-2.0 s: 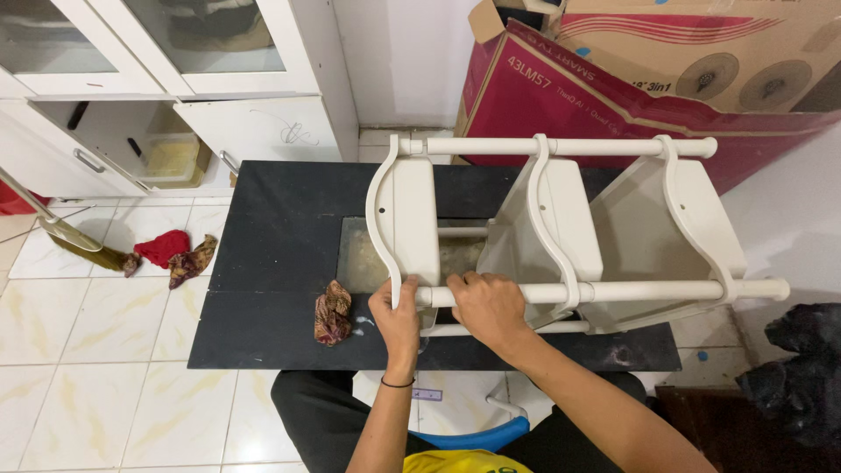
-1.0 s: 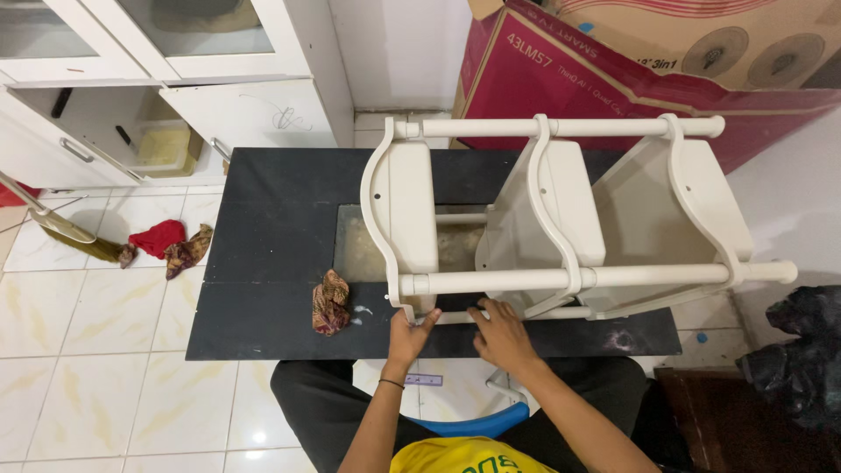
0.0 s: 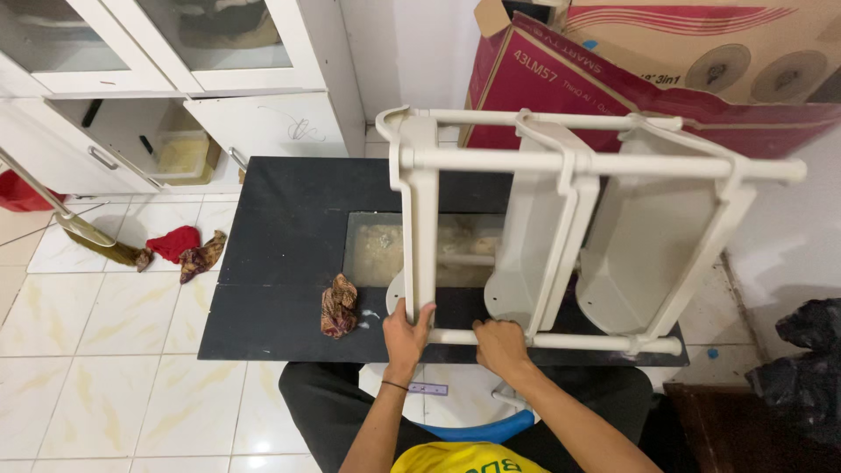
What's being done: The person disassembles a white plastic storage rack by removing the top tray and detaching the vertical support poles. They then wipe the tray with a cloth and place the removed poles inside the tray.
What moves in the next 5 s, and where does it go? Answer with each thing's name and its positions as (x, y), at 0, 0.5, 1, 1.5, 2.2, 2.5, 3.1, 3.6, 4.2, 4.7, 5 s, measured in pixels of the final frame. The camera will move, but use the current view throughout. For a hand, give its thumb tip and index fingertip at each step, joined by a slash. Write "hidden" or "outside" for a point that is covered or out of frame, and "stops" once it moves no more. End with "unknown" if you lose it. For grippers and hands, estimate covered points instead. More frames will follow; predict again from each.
white plastic tray: (417, 223) (415, 216) (410, 219) (411, 219) (417, 209) (417, 207) (413, 207) (408, 211) (384, 215) (347, 227) (349, 248)
white plastic rack with poles: (598, 234) (576, 216) (560, 225) (561, 221) (564, 215) stops
left hand: (435, 302)/(421, 306) (432, 276)/(414, 278) (425, 266)/(420, 256) (410, 281)/(411, 282) (424, 264)/(421, 271) (423, 263)/(420, 272) (410, 260)/(409, 269) (411, 269)/(407, 273) (376, 271)/(381, 278) (296, 277)/(300, 278) (298, 311)/(306, 304)
right hand: (485, 345)/(482, 334) (493, 332)/(490, 324) (493, 315)/(492, 307) (493, 314)/(488, 301) (468, 298)/(463, 293) (467, 298)/(463, 289) (468, 298)/(467, 288) (469, 298)/(469, 288) (455, 298)/(461, 267) (509, 253)/(521, 218) (527, 249)/(556, 205)

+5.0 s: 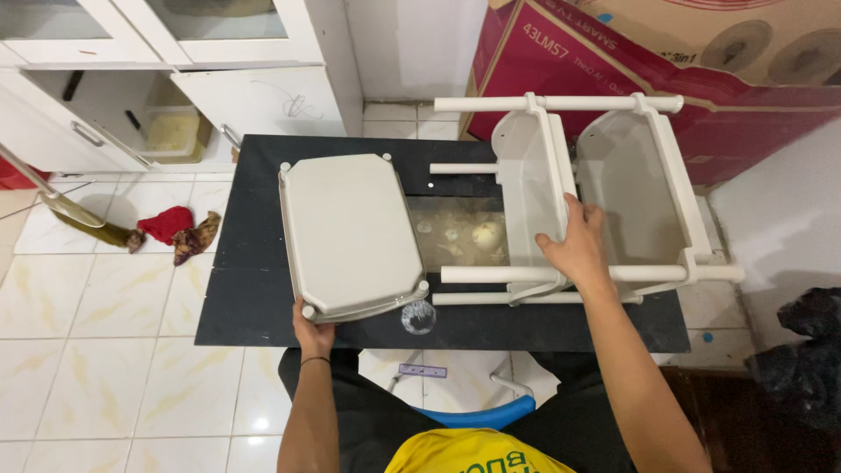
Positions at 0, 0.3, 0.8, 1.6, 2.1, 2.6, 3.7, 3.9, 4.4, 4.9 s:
white plastic tray: (351, 234) (357, 231) (357, 231) (357, 231) (357, 231) (357, 231) (357, 231) (357, 231) (356, 228) (343, 207)
white plastic rack with poles: (582, 200) (579, 193) (582, 195) (571, 202) (579, 201) (595, 202) (618, 208) stops
left hand: (298, 297)/(306, 290) (307, 307)/(294, 308) (472, 312)/(463, 307) (503, 271)/(491, 259) (499, 270)/(451, 244) (518, 245)/(475, 203) (435, 254)/(445, 267) (384, 309)/(393, 317) (363, 289)/(370, 295) (348, 264)/(336, 263)
right hand: (538, 238)/(571, 193) (546, 241)/(575, 197) (562, 237)/(576, 197) (654, 265)/(643, 233) (646, 275)/(640, 246) (608, 292)/(623, 268) (558, 282)/(548, 281) (535, 314)/(527, 323) (426, 327)/(424, 327) (374, 348)/(367, 323)

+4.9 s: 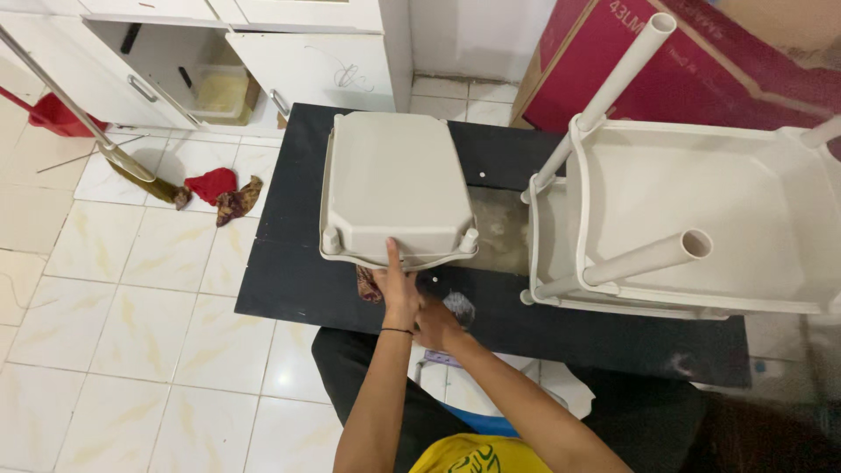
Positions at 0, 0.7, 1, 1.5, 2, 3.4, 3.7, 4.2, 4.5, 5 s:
white plastic tray: (396, 188) (412, 212) (408, 242) (440, 273) (445, 275) (415, 316) (410, 320) (402, 304) (417, 267) (422, 247)
brown patterned cloth: (371, 284) (444, 319) (483, 354) (499, 302) (402, 334) (421, 219) (405, 262) (438, 261) (440, 293) (462, 241)
left hand: (391, 247)/(377, 243) (405, 272)/(396, 263) (394, 290)/(378, 273) (393, 263)/(391, 247) (369, 267)/(383, 258) (387, 273)/(386, 255) (380, 277)/(381, 255) (370, 251)/(368, 238) (403, 216)/(412, 202) (468, 333)/(467, 319)
right hand: (407, 333)/(402, 307) (439, 341)/(438, 316) (496, 340)/(497, 348) (532, 285)/(550, 285) (419, 366)/(406, 352) (427, 246)/(425, 208) (411, 290)/(412, 248) (446, 287)/(443, 252) (421, 345)/(437, 285) (467, 252)/(466, 219)

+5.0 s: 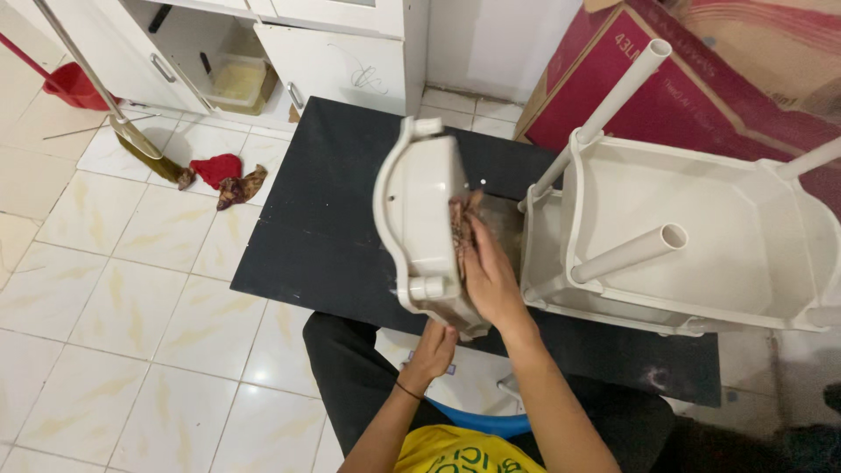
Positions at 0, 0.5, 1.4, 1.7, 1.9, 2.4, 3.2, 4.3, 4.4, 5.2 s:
white plastic tray: (428, 226) (418, 233) (426, 244) (449, 255) (451, 263) (427, 215) (448, 224) (443, 354) (440, 341) (441, 249)
brown patterned cloth: (461, 234) (431, 264) (449, 293) (467, 229) (463, 220) (451, 311) (470, 323) (447, 275) (447, 288) (444, 240)
left hand: (456, 329)/(456, 317) (389, 260)/(424, 253) (407, 232)/(419, 258) (429, 243)/(450, 262) (426, 232)/(455, 248) (398, 198)/(427, 216) (401, 151)/(431, 163) (417, 301)/(441, 275) (415, 306)/(435, 264) (405, 229)/(422, 216)
right hand: (466, 244)/(467, 214) (427, 289)/(438, 249) (439, 322)/(460, 278) (458, 259)/(483, 215) (453, 245)/(478, 200) (439, 337)/(465, 292) (434, 372)/(465, 328) (442, 330)/(446, 266) (441, 351)/(438, 284) (441, 273)/(440, 230)

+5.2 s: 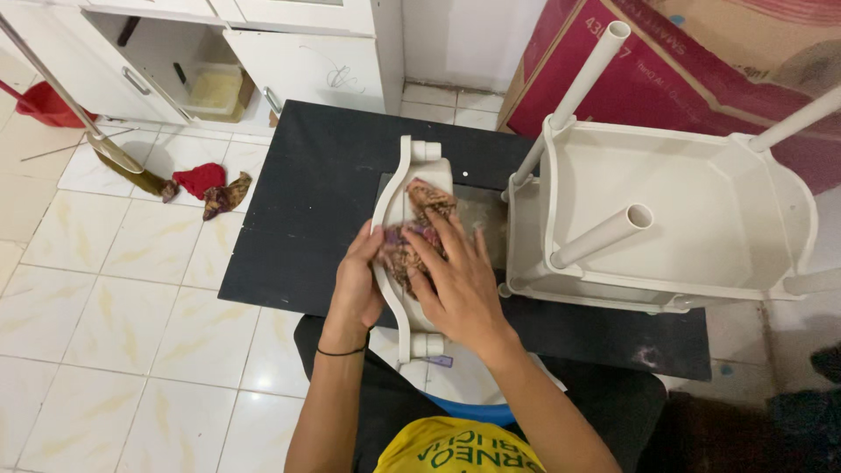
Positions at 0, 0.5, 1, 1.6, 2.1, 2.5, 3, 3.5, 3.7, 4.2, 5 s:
white plastic tray: (415, 250) (417, 255) (426, 257) (435, 254) (435, 247) (434, 254) (429, 234) (414, 211) (425, 233) (426, 267) (439, 260)
brown patterned cloth: (414, 240) (404, 304) (431, 208) (437, 238) (422, 275) (439, 237) (424, 266) (429, 292) (438, 259) (423, 243) (454, 241)
left hand: (378, 232)/(395, 218) (373, 217)/(400, 222) (393, 213)/(412, 207) (409, 217)/(428, 211) (398, 213)/(419, 216) (393, 339)/(402, 311) (378, 297)/(403, 283) (324, 238)/(366, 218) (346, 243)/(392, 227) (361, 240)/(400, 233) (426, 273)/(442, 280)
right hand: (414, 273)/(410, 231) (413, 333)/(398, 308) (428, 233)/(424, 202) (435, 260)/(431, 228) (427, 303)/(413, 278) (437, 257)/(435, 220) (436, 292)/(417, 275) (423, 328)/(418, 302) (418, 300)/(434, 254) (409, 279)/(422, 232) (445, 266)/(457, 230)

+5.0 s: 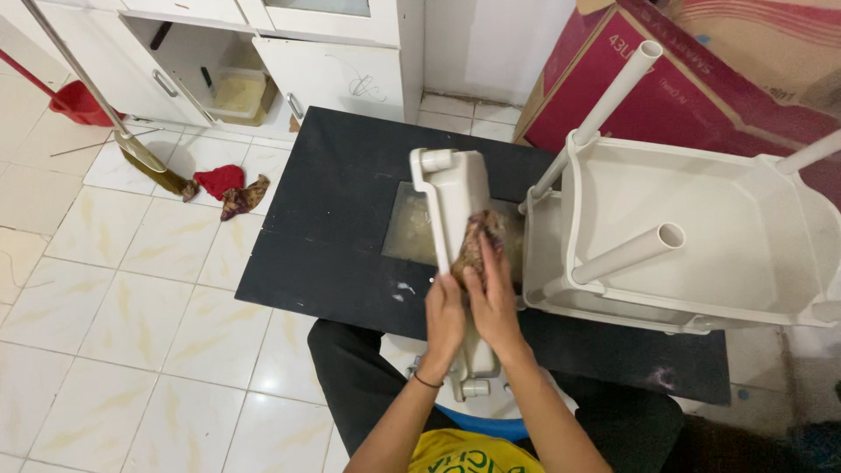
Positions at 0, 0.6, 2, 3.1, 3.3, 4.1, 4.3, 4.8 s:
white plastic tray: (460, 263) (419, 225) (374, 211) (378, 219) (369, 214) (435, 256) (435, 250) (450, 238)
brown patterned cloth: (478, 244) (440, 317) (478, 259) (543, 199) (532, 228) (549, 214) (547, 220) (513, 239)
left hand: (447, 276)/(462, 283) (344, 256)/(381, 244) (292, 290)/(314, 260) (327, 296)/(342, 275) (313, 295)/(328, 267) (331, 263)/(362, 257) (337, 259)/(362, 256) (518, 359)/(449, 280)
right hand: (468, 269)/(481, 233) (435, 354)/(436, 313) (462, 296)/(469, 259) (516, 216)/(569, 179) (500, 249)/(532, 207) (525, 217)/(533, 190) (515, 232)/(533, 191) (484, 232)/(501, 225)

